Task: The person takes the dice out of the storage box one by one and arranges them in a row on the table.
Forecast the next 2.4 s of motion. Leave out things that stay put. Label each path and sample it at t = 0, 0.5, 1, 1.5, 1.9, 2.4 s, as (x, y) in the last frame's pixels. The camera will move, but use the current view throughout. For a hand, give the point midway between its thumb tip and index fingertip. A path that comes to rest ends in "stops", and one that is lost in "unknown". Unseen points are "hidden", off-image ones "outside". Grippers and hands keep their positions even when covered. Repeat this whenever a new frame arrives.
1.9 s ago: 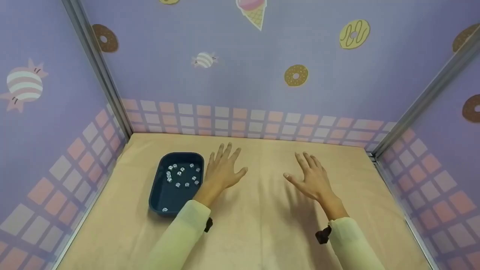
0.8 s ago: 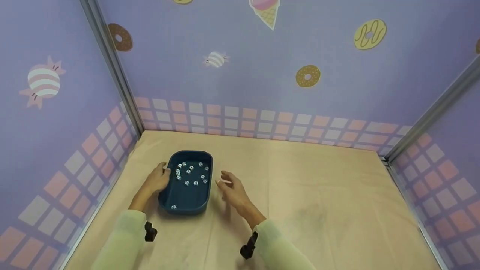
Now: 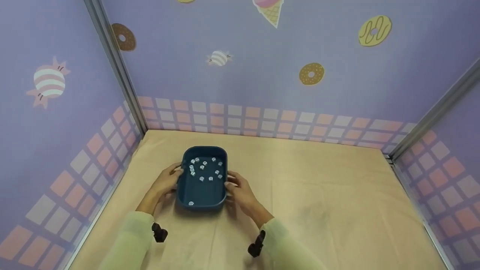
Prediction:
dark blue storage box: (203, 178) (242, 179) (252, 191) stops
left hand: (181, 163) (217, 165) (229, 173) (232, 175) (233, 172) (234, 168)
right hand: (224, 174) (262, 177) (273, 190) (276, 191) (278, 183) (239, 196)

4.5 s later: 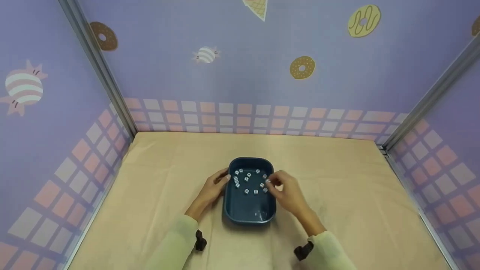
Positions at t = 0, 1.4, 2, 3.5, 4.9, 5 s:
small white die: (247, 191) (247, 191) (247, 191) hidden (269, 184) (278, 185)
right hand: (264, 180) (274, 197) (274, 194) (242, 186) (266, 181) (274, 181)

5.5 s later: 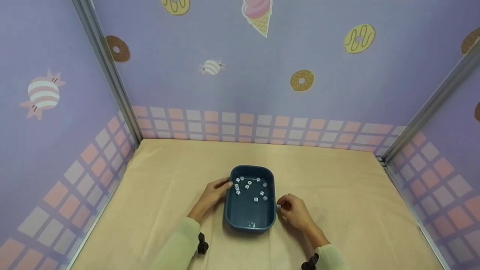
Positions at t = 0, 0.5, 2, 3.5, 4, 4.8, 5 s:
right hand: (278, 203) (276, 204) (275, 201) (256, 182) (250, 191) (252, 196) (252, 195)

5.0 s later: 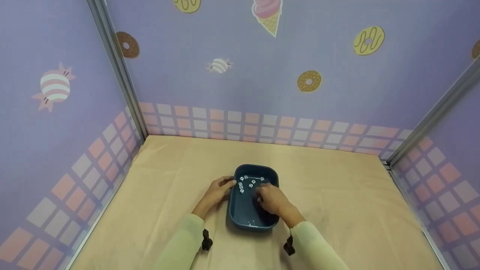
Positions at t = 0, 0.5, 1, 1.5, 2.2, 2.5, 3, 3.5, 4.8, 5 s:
small white die: (259, 198) (272, 185) (286, 202) (285, 207) stops
small white die: (265, 193) (265, 193) (265, 193) (265, 193) (265, 193) (265, 193) (265, 193) hidden (275, 179) (286, 184)
right hand: (256, 194) (269, 182) (284, 200) (283, 204) (283, 204) (281, 186) (258, 182) (259, 188) (271, 177) (282, 182)

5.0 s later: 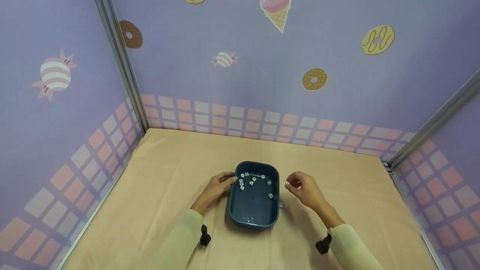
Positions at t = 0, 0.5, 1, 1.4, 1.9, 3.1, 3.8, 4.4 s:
small white die: (287, 183) (289, 204) (287, 206) stops
small white die: (271, 196) (271, 196) (271, 196) (271, 196) (271, 196) hidden (270, 189) (290, 190)
right hand: (283, 181) (286, 201) (283, 203) (285, 201) (270, 183) (266, 192) (263, 183) (287, 187)

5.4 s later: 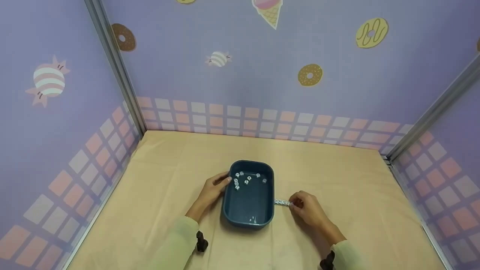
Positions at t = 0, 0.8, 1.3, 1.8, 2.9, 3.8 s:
small white die: (265, 181) (265, 181) (265, 181) hidden hidden (282, 180)
right hand: (287, 201) (287, 201) (276, 178) (254, 171) (258, 178) (279, 177)

